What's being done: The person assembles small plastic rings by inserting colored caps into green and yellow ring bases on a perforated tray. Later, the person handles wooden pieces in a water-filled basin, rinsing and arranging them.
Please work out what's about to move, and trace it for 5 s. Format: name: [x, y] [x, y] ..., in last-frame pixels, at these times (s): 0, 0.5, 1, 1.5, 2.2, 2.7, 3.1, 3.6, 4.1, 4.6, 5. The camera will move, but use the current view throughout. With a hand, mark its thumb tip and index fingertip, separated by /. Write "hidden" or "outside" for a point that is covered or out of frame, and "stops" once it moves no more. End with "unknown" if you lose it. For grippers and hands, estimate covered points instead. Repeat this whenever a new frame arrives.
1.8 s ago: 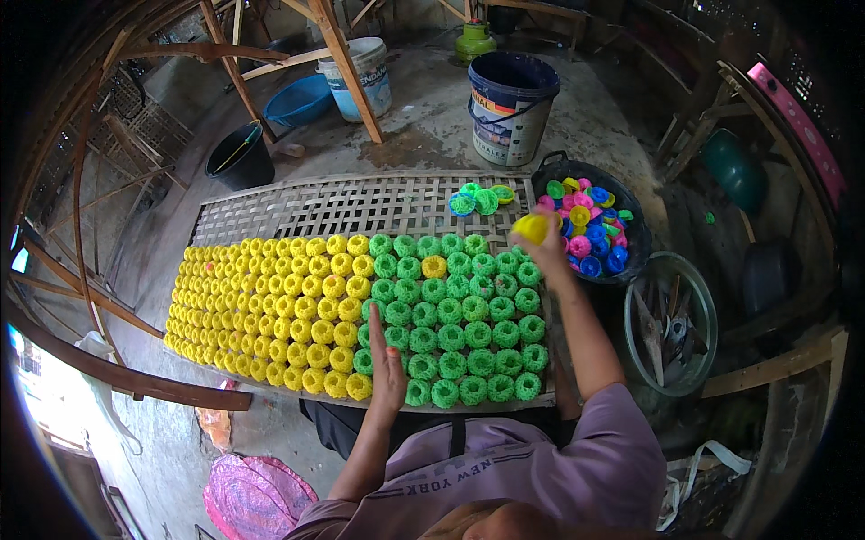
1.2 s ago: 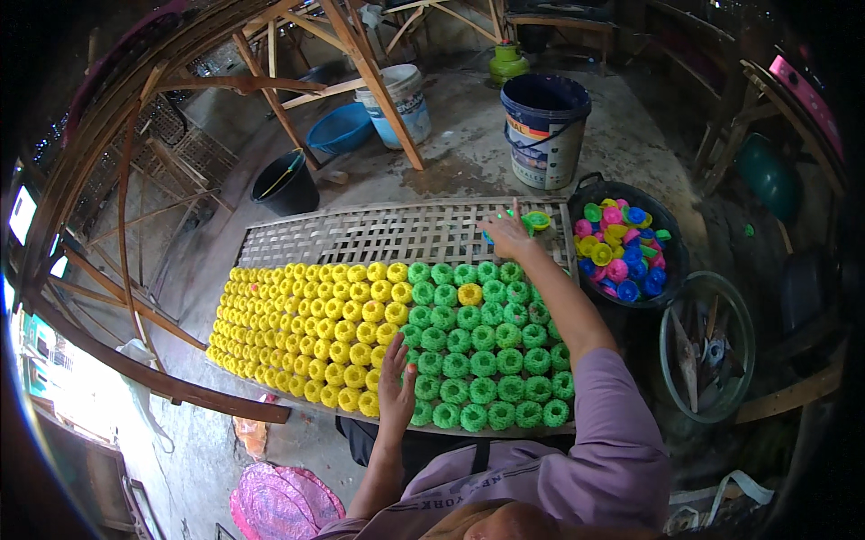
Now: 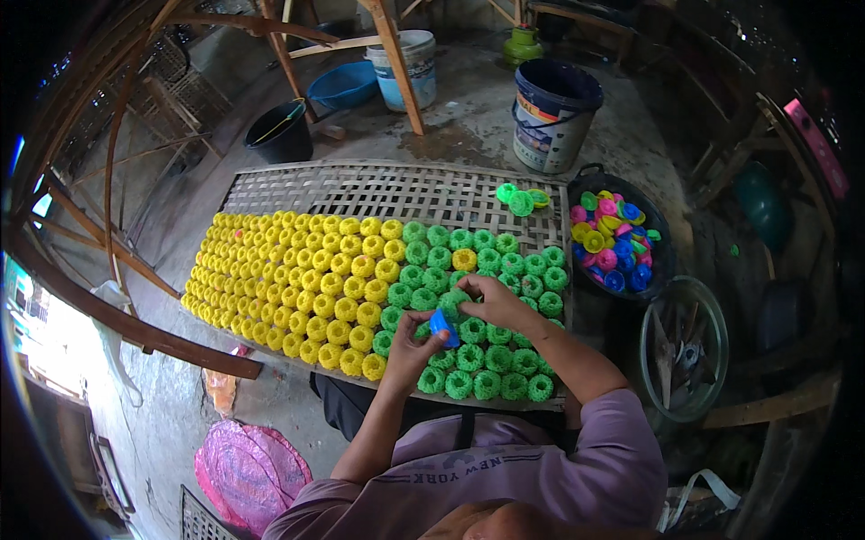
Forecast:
blue plastic mold cup: [443, 328] [415, 317] [416, 315] [419, 309] [408, 323] [413, 325] [409, 320] [403, 317] [403, 318] [406, 327] [409, 322]
green plastic mold cup: [520, 202] [520, 202] [517, 201] [451, 260] [417, 317] [425, 321] [422, 317] [413, 305] [404, 312] [407, 322] hidden
yellow plastic mold cup: [537, 198] [537, 198] [537, 198] [537, 198] [537, 198] [537, 198] [537, 198] [523, 195] [407, 302] [410, 314] [418, 311]
green dough ring: [456, 304] [525, 242] stops
green dough ring: [520, 202] [520, 202] [517, 201] [451, 261] [436, 299] [540, 225] [546, 238] stops
green dough ring: [537, 197] [537, 197] [537, 197] [537, 197] [537, 197] [537, 197] [537, 197] [522, 194] [409, 301] [421, 293] [451, 246]
left hand: [438, 329]/[429, 316] [419, 324]/[401, 309] [407, 317]/[402, 305] [406, 309]/[412, 291] [406, 316]/[401, 293] [416, 324]/[412, 301] [408, 319]/[409, 301] [392, 311]/[400, 296] [393, 309]/[400, 300] [395, 312]/[407, 305] [403, 312]/[409, 306]
right hand: [464, 297]/[459, 287] [530, 241]/[539, 229] [516, 212]/[515, 189] [469, 248]/[469, 247] [454, 296]/[445, 291] [541, 228]/[549, 208] [549, 236]/[554, 231] [511, 210]/[523, 190] [422, 314]/[424, 296] [436, 290]/[430, 285] [457, 246]/[457, 233]

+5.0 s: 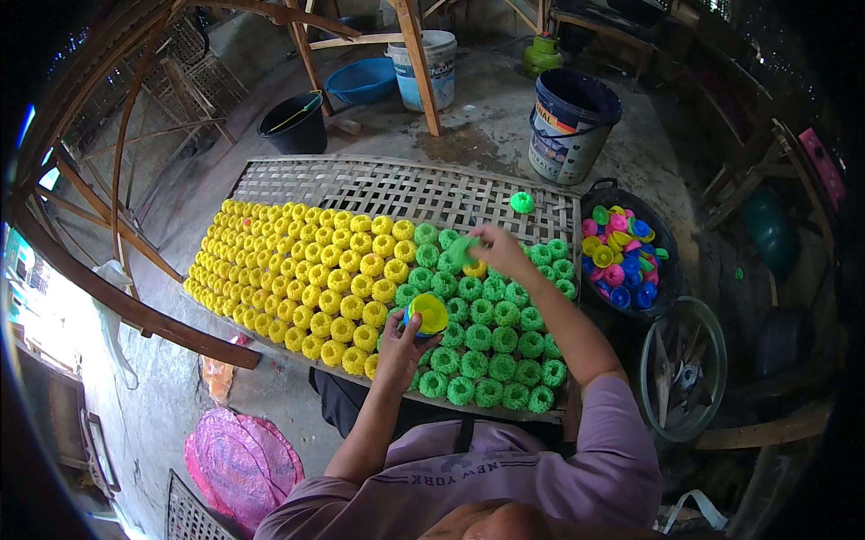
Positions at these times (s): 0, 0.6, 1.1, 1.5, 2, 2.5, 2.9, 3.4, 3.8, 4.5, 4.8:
blue plastic mold cup: [416, 325] [396, 321] [402, 322] [410, 329] [407, 331] [404, 325] [401, 320] [583, 253] hidden hidden hidden
yellow plastic mold cup: [427, 315] [407, 308] [402, 308] [408, 324] [409, 327] [411, 325] [408, 319] [597, 253] hidden hidden hidden
green plastic mold cup: [522, 202] [496, 213] [470, 223] [412, 312] [417, 316] [423, 322] [419, 318] [593, 254] hidden hidden hidden
green dough ring: [462, 251] [484, 229] stops
green dough ring: hidden hidden hidden [415, 308] [437, 293] [515, 221] [506, 231] stops
left hand: [411, 314]/[416, 308] [393, 313]/[399, 307] [386, 310]/[401, 300] [397, 314]/[407, 307] [401, 316]/[410, 306] [411, 324]/[406, 313] [403, 322]/[404, 307] [437, 339]/[424, 307] [414, 319]/[428, 336] [429, 400]/[425, 391] [389, 395]/[405, 390]
right hand: [469, 251]/[470, 238] [503, 208]/[509, 195] [467, 228]/[476, 218] [429, 322]/[428, 308] [453, 289]/[441, 281] [516, 218]/[529, 207] [499, 240]/[501, 228] [573, 260]/[595, 236] [649, 351]/[651, 360] [602, 378]/[611, 377] [567, 365]/[566, 358]

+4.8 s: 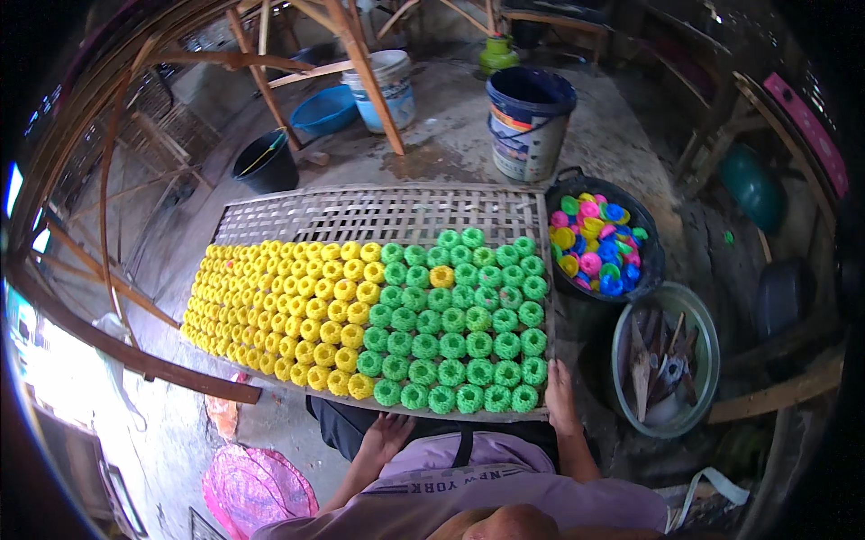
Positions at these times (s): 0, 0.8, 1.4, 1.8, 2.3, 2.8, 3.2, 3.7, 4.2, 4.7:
green dough ring: [507, 255] [483, 230] hidden hidden hidden hidden hidden hidden hidden hidden
green dough ring: [524, 246] [497, 218] hidden hidden hidden hidden hidden hidden hidden hidden
green dough ring: [449, 239] [428, 222] hidden hidden hidden hidden hidden hidden hidden hidden
green dough ring: [473, 238] [450, 215] hidden hidden hidden hidden hidden hidden hidden hidden
woven bamboo tray of yellow and green rings: [369, 294] [366, 283] [390, 301] stops
pale wooden paddle: [641, 370] [641, 370] [621, 443] [609, 471] stops
left hand: [382, 412]/[397, 406] [397, 328]/[414, 318] [382, 350]/[402, 345] [341, 380]/[364, 370] [575, 375]/[590, 348] [731, 395]/[733, 389] [747, 404]/[748, 400] [683, 440]/[675, 441] [674, 384]/[662, 384] [651, 401]/[641, 400]
right hand: [551, 360]/[551, 354] [548, 307]/[548, 300] [636, 428]/[651, 426] [650, 435]/[667, 436] [658, 429]/[663, 433] [638, 443]/[651, 447] [639, 463]/[638, 463] [661, 465]/[654, 466] [668, 403]/[667, 404] [646, 407]/[648, 405]

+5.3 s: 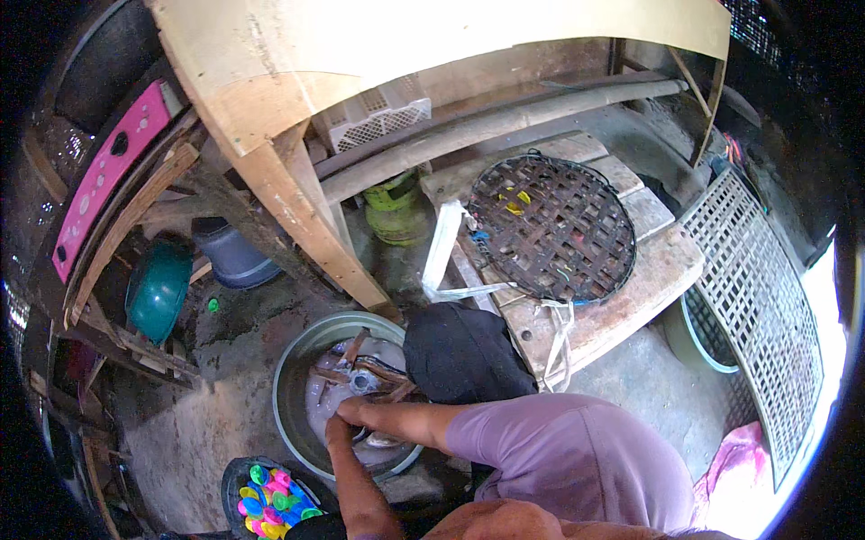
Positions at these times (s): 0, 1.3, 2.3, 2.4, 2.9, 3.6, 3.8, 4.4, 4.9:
round dark woven rack with white straps: [551, 227] [577, 196] [734, 403] [721, 419] hidden hidden hidden hidden hidden
white plastic ring: hidden [300, 400] [284, 396] [290, 394] [297, 399] [328, 413] [336, 416] [344, 408] [342, 403]
left hand: [348, 416]/[341, 414] [291, 385]/[289, 383] [282, 379]/[279, 378] [286, 376]/[282, 375] [304, 392]/[301, 398] [347, 416]/[354, 423] [340, 412]/[348, 411] [343, 408]/[349, 413] [338, 405]/[342, 408]
right hand: [342, 412]/[344, 412] [605, 242]/[601, 227] [755, 342]/[756, 342] [701, 394]/[703, 389] [449, 346]/[452, 339] [341, 402]/[340, 404] [331, 416]/[338, 416] [353, 421]/[351, 419] [357, 417]/[353, 410]

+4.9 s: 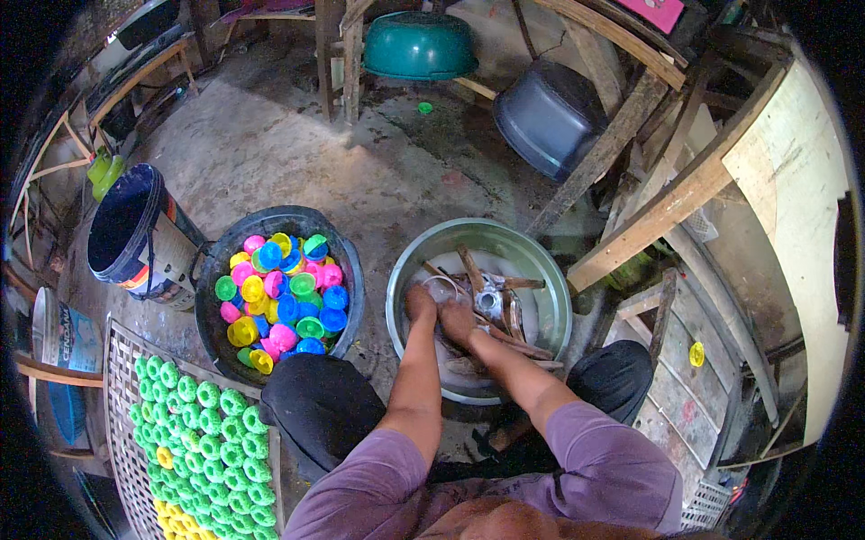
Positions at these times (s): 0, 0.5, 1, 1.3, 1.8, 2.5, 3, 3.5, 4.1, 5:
white plastic ring: [439, 290] [444, 285] [469, 269] [614, 260] [684, 390] stops
reddish flat wooden stick: hidden hidden hidden hidden hidden hidden hidden hidden [456, 309] [473, 276]
left hand: [430, 286]/[425, 289] [429, 281]/[426, 285] [425, 264]/[433, 267] [409, 266]/[412, 269] [411, 276]/[411, 273] [428, 272]/[425, 281] [429, 267]/[424, 274] [445, 313]/[429, 292] [447, 317]/[435, 312] [451, 312]/[450, 292]
right hand: [436, 312]/[437, 303] [445, 308]/[440, 304] [467, 269]/[464, 274] [606, 273]/[610, 275] [633, 311]/[635, 301] [452, 281]/[460, 266] [461, 273]/[475, 271] [460, 275]/[468, 273] [494, 283]/[496, 283] [469, 268]/[468, 276]

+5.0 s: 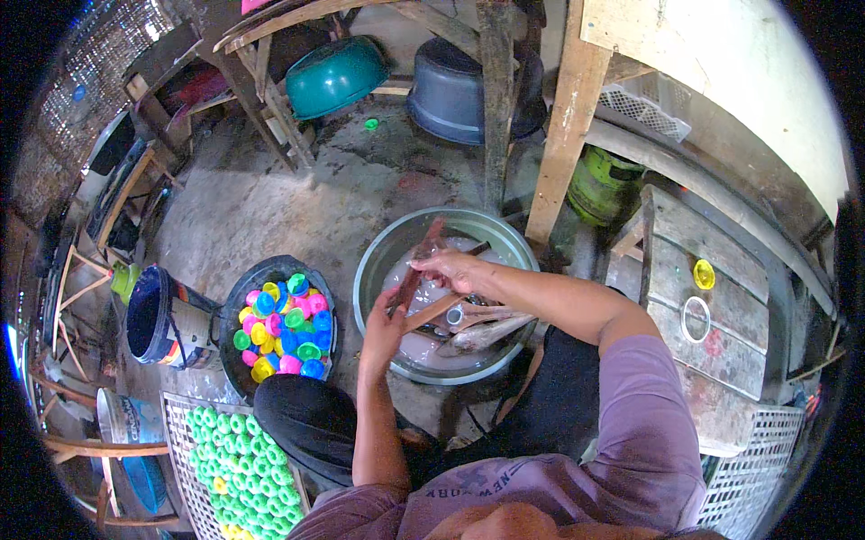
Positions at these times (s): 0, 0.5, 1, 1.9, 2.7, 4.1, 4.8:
reddish flat wooden stick: [416, 267] [419, 245] [447, 288] [419, 315] [424, 296] [436, 288] [408, 302]
light brown wooden stick: [432, 312] [432, 312] [440, 339] [424, 286] [429, 316] hidden [441, 313]
left hand: [402, 305]/[399, 288] [409, 280]/[413, 290] [433, 288]/[442, 306] [402, 271]/[434, 280] [411, 271]/[452, 291] [450, 300]/[450, 302] [412, 297]/[421, 306]
right hand: [410, 261]/[415, 268] [434, 189]/[429, 196] [464, 240]/[460, 249] [413, 289]/[405, 280] [436, 283]/[436, 272] [427, 274]/[427, 282] [503, 278]/[501, 282]

